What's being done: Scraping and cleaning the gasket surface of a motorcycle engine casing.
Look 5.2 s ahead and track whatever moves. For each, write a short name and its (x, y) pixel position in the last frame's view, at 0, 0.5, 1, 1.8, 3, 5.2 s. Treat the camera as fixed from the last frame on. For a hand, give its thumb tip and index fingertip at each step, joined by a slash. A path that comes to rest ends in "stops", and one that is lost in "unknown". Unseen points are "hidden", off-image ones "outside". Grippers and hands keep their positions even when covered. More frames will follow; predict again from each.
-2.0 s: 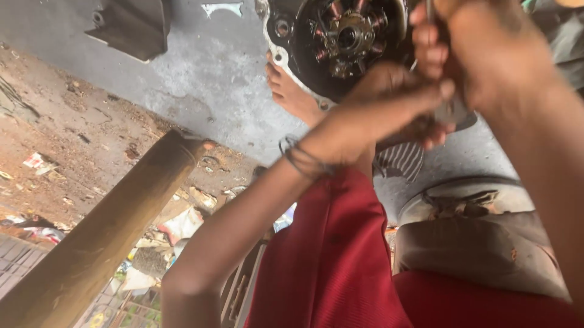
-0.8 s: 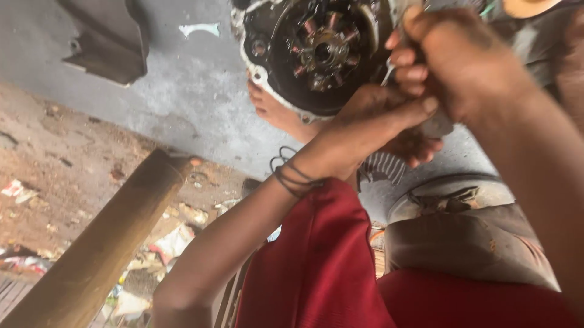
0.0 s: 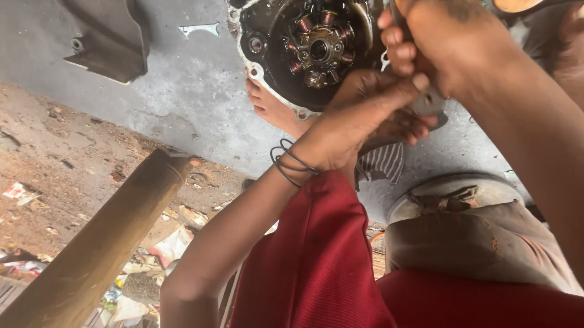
flat metal scraper blade: (411, 46) (419, 49) (420, 44) (419, 41) (445, 40) outside
engine casing with stator coil: (322, 44) (321, 33) (331, 43) (322, 53) (324, 53) (307, 51)
left hand: (421, 82)/(429, 108) (382, 56)/(358, 56) (434, 95)/(425, 120) (441, 105)/(437, 122) (432, 101)/(438, 113) outside
right hand: outside/(396, 21) outside/(395, 36) outside/(398, 33) outside/(397, 39) outside/(422, 34) outside

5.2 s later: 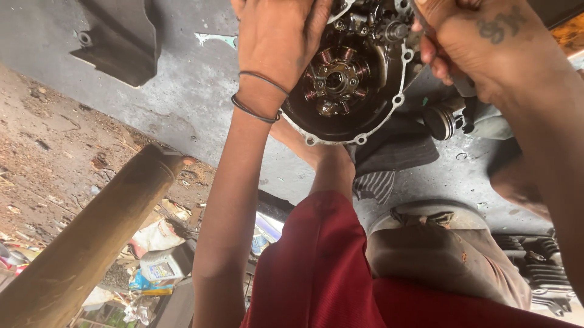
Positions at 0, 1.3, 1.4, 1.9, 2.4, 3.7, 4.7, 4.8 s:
flat metal scraper blade: (436, 32) hidden hidden hidden hidden (487, 160) (441, 21) (436, 19)
engine casing with stator coil: (341, 71) (387, 71) (387, 71) (387, 71) (305, 96) (344, 92) (343, 85) (341, 83)
left hand: outside (250, 0)/outside (234, 27)/(238, 23) (274, 101)/(267, 90) (358, 6)/outside outside outside outside
right hand: outside/(422, 29) (562, 89)/(567, 72) (574, 69)/(559, 55) (566, 57)/(582, 50) (490, 109)/(500, 66) (496, 180)/(506, 161) (436, 6)/(431, 46) (432, 7)/(430, 48)

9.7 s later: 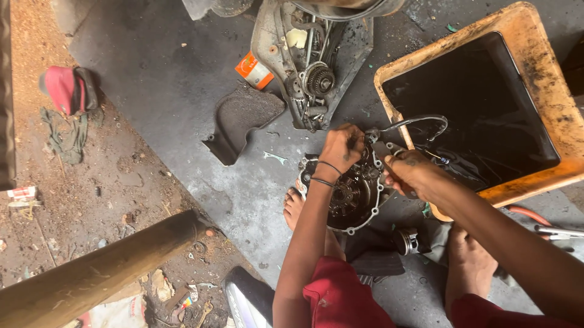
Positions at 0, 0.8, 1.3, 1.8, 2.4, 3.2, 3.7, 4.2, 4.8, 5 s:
flat metal scraper blade: (393, 168) (408, 174) (412, 175) (411, 179) (411, 180) (397, 170) (402, 175) (397, 169) (389, 162) (389, 159)
engine casing with stator coil: (349, 187) (350, 189) (353, 191) (354, 190) (351, 188) (351, 186) (350, 183) (346, 178) stops
left hand: (360, 142)/(361, 135) (367, 145)/(363, 129) (382, 220)/(342, 153) (382, 219)/(345, 152) (383, 220)/(346, 153) (382, 215)/(347, 151) (381, 213)/(347, 150) (378, 205)/(346, 146) stops
right hand: (385, 157)/(388, 173) (401, 182)/(410, 171) (405, 188)/(400, 157) (425, 196)/(394, 158) (423, 201)/(399, 157) (406, 196)/(384, 147) (399, 177)/(404, 159) (400, 165)/(391, 181) (390, 159)/(381, 168) (388, 153)/(379, 163)

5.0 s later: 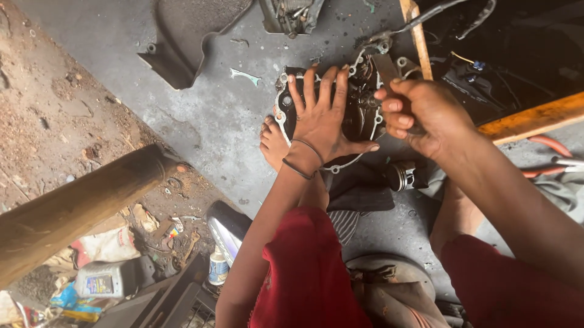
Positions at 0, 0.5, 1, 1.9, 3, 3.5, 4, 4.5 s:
flat metal scraper blade: (397, 91) (393, 93) (401, 94) (415, 102) (420, 107) (399, 105) (400, 104) (406, 105)
left hand: (376, 151)/(339, 67) (377, 152)/(341, 67) (378, 155)/(339, 72) (372, 156)/(344, 70) (369, 158)/(345, 70) (367, 156)/(342, 68) (366, 158)/(343, 69) (365, 162)/(340, 71)
right hand: (397, 83)/(383, 97) (392, 85)/(380, 99) (400, 85)/(389, 106) (415, 93)/(407, 113) (414, 95)/(409, 114) (404, 92)/(388, 106) (405, 96)/(389, 115) (404, 94)/(395, 118)

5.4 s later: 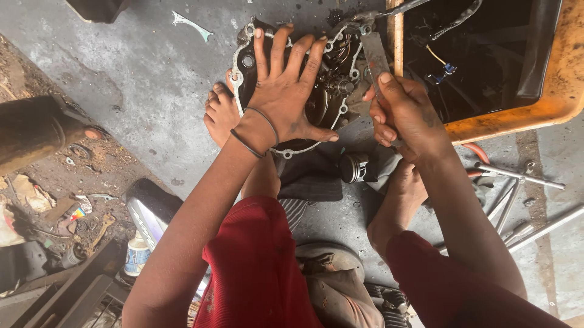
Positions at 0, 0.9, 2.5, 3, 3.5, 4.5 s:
flat metal scraper blade: (383, 84) (445, 107) (418, 124) (413, 122) (395, 111) (381, 84)
left hand: (331, 146)/(316, 38) (369, 55)/(373, 27) (357, 18)/(361, 10) (356, 20)/(347, 19) unknown
right hand: (385, 73)/(371, 99) (447, 104)/(422, 125) (422, 121)/(398, 138) (416, 119)/(393, 136) (400, 107)/(379, 128) (385, 70)/(368, 89)

